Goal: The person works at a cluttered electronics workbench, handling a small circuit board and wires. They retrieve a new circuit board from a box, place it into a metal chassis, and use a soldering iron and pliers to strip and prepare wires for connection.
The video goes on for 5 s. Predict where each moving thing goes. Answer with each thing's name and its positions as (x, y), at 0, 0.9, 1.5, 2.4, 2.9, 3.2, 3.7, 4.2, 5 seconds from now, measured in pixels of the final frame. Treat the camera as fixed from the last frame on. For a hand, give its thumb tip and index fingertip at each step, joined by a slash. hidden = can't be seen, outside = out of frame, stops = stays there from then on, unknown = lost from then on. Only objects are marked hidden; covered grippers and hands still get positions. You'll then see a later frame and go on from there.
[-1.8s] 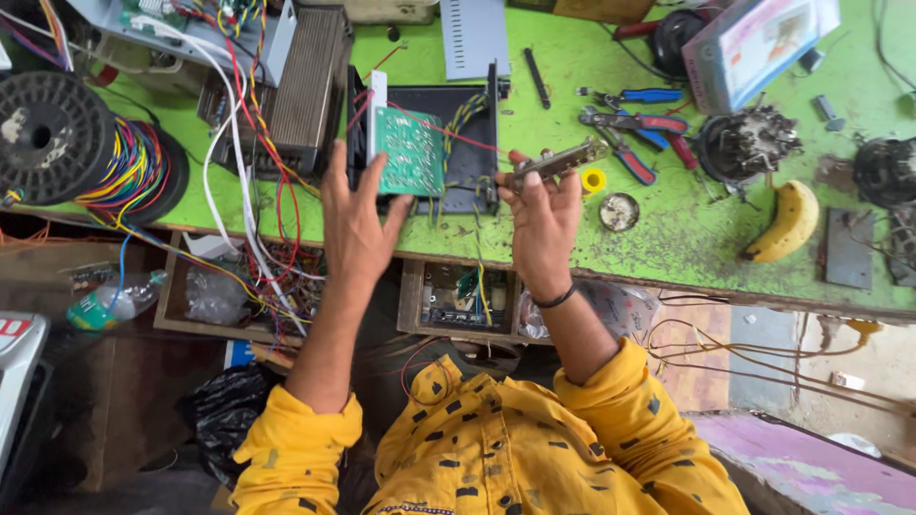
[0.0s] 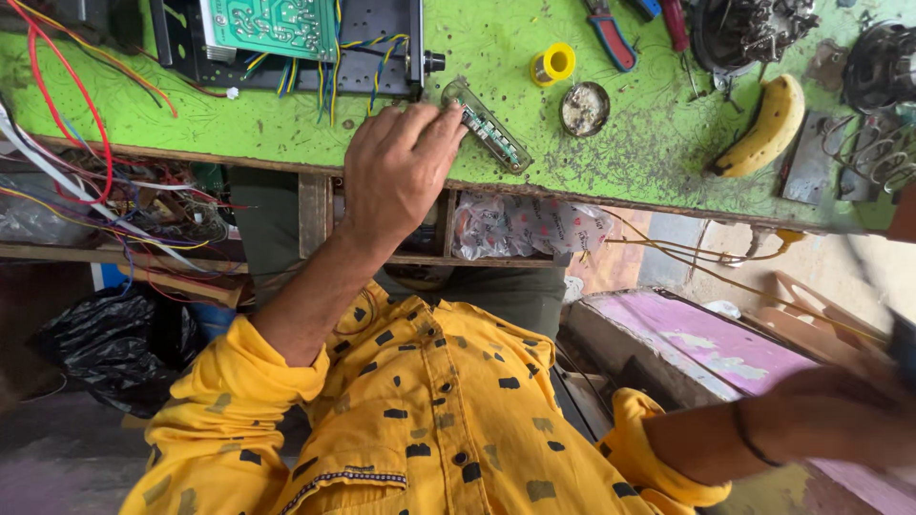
small narrow green circuit board: (488, 129) (489, 140) (488, 143) (493, 140) (497, 141) (498, 142) stops
blue-handled soldering iron: hidden (682, 192) (676, 188) (606, 216) (604, 217) (609, 207) (613, 210) (613, 205) (626, 158)
left hand: (461, 135)/(453, 106) (462, 163)/(437, 171) (462, 163)/(439, 168) (465, 162)/(448, 159) (468, 163)/(450, 158) (464, 165)/(451, 157) (456, 170)/(447, 159) (459, 173)/(450, 160) (462, 181)/(452, 169)

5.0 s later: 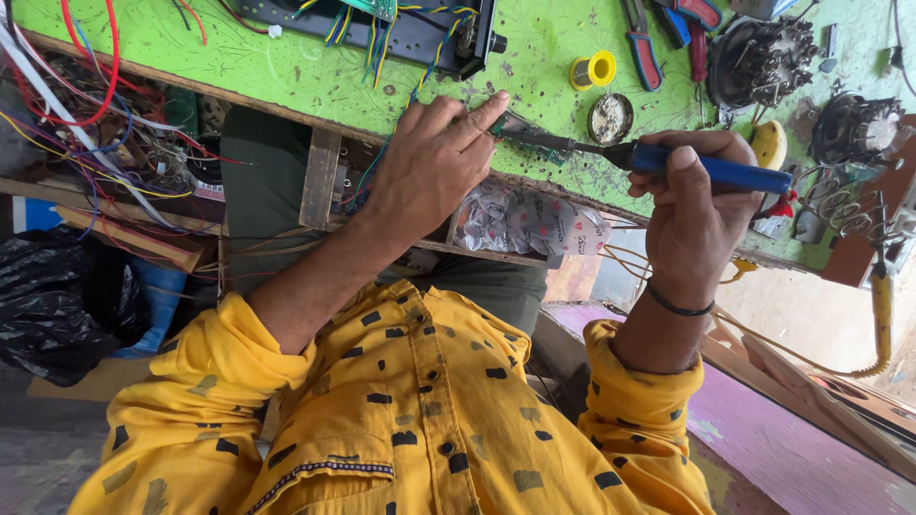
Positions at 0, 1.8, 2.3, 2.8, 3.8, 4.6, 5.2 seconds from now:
blue-handled soldering iron: (661, 160) (878, 350) (877, 347) hidden hidden hidden (857, 273)
thin red and black wire: hidden hidden hidden (28, 167) (212, 371) (459, 270) (461, 220)
right hand: (690, 152)/(685, 146) (914, 397)/(888, 373) (892, 363)/(887, 355) (788, 263)/(792, 256) (580, 406)/(559, 383) (473, 293)/(483, 266) (511, 220)/(504, 203)

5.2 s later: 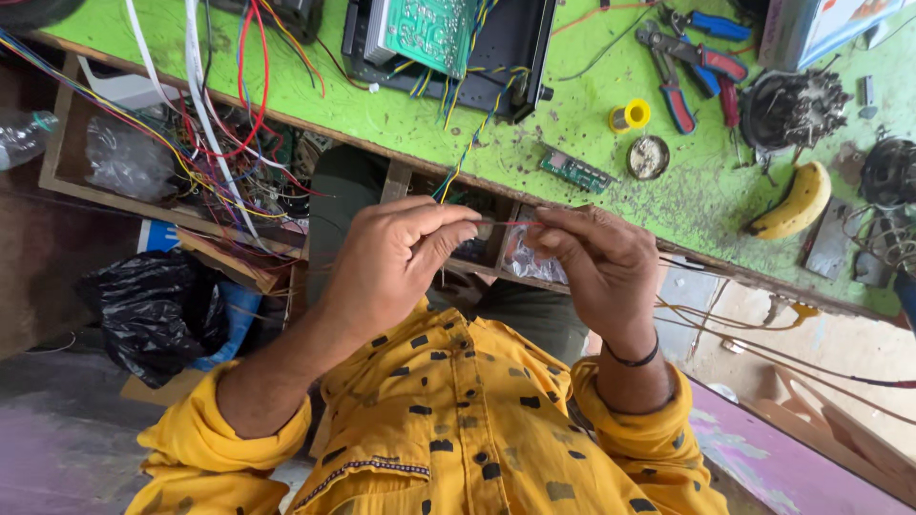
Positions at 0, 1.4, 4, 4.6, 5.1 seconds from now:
thin red and black wire: (504, 223) (527, 29) outside outside (280, 168)
blue-handled wire cutters: (697, 36) (697, 36) (697, 36) (697, 36) (686, 16)
left hand: (470, 229)/(471, 213) (505, 26)/(508, 21) unknown
right hand: (548, 228)/(542, 211) (535, 55)/(540, 31) (543, 58)/(550, 69) (542, 58)/(548, 66) (673, 27)/(693, 10)

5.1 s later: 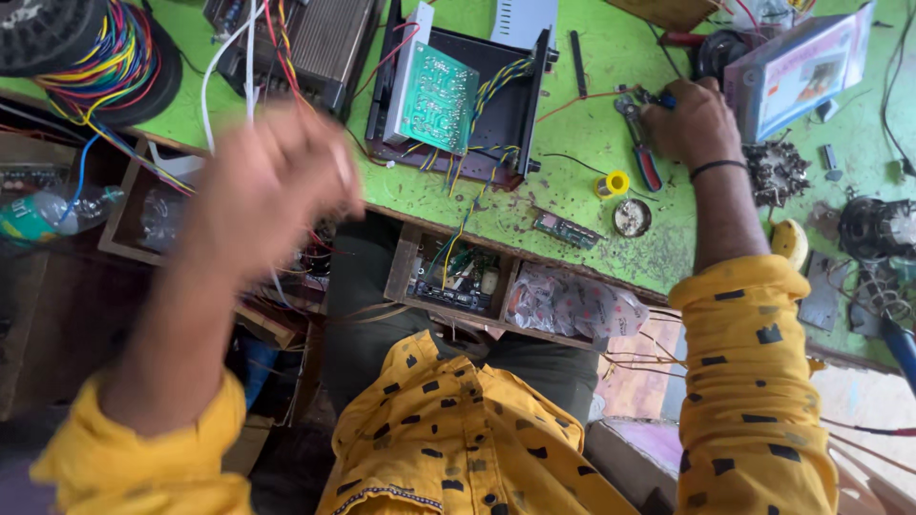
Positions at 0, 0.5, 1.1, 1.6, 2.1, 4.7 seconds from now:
thin red and black wire: (312, 236) (483, 350) (508, 271) (491, 305) (492, 327) (440, 326)
blue-handled wire cutters: (661, 100) (680, 60) (508, 414) (473, 371) (482, 386) (664, 200)
red and grey wire stripper: (641, 140) (641, 140) (641, 140) (641, 140) (641, 140) (521, 464)
left hand: (339, 157)/(346, 170) (403, 317)/(411, 319) (434, 311)/(438, 303) (449, 359)/(473, 342) (452, 377)/(481, 359) (420, 322)/(430, 311)
right hand: (654, 107)/(670, 93) (717, 63)/(731, 41) (531, 410)/(507, 377) (478, 404)/(468, 355) (473, 406)/(462, 361) (571, 454)/(556, 438)

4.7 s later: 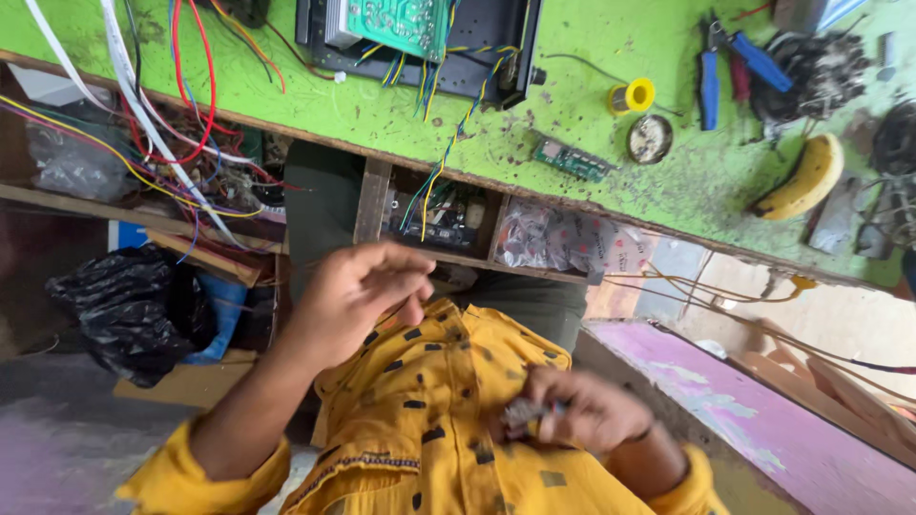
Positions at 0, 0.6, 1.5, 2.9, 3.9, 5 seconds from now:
thin red and black wire: (434, 279) (467, 279) (464, 287) (473, 293) (455, 282) (455, 286)
red and grey wire stripper: (527, 416) (509, 289) (498, 307) (518, 288) (485, 305) (484, 307)
left hand: (411, 277)/(421, 262) (466, 287)/(463, 276) (466, 296)/(461, 291) (469, 299)/(464, 297) (456, 291)/(457, 287) (455, 293)/(455, 296)
right hand: (576, 402)/(561, 387) (501, 306)/(503, 267) (494, 321)/(495, 295) (477, 302)/(482, 301) (469, 313)/(476, 278) (482, 321)/(490, 309)

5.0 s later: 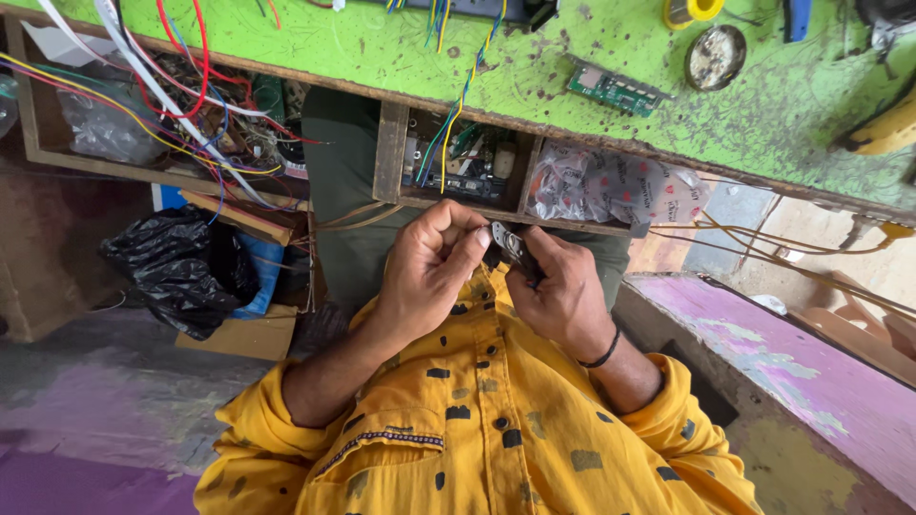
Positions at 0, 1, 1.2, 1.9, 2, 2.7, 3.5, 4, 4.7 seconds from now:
thin red and black wire: (485, 227) (496, 219) (487, 208) (501, 186) (507, 184) (477, 200) (476, 199) (485, 205) (488, 205)
red and grey wire stripper: (515, 249) (798, 78) (796, 74) (795, 94) stops
small round tin of soldering flux: (716, 57) (716, 57) (716, 57) (676, 129) (570, 189) (503, 217) (505, 207) (505, 208) (513, 201)
left hand: (485, 235)/(485, 239) (485, 224)/(490, 226) (479, 218)/(488, 216) (488, 204)/(490, 194) (498, 198)/(495, 191) (479, 210)/(458, 210) (477, 212)/(467, 215) (482, 218)/(468, 231) (480, 216)/(471, 227)
right hand: (515, 267)/(524, 253) (756, 92)/(828, 56) (753, 81)/(827, 44) (653, 159)/(709, 90) (560, 231)/(606, 148) (489, 262)/(526, 185) (500, 241)/(530, 174) (504, 242)/(518, 183) (508, 237)/(537, 170)

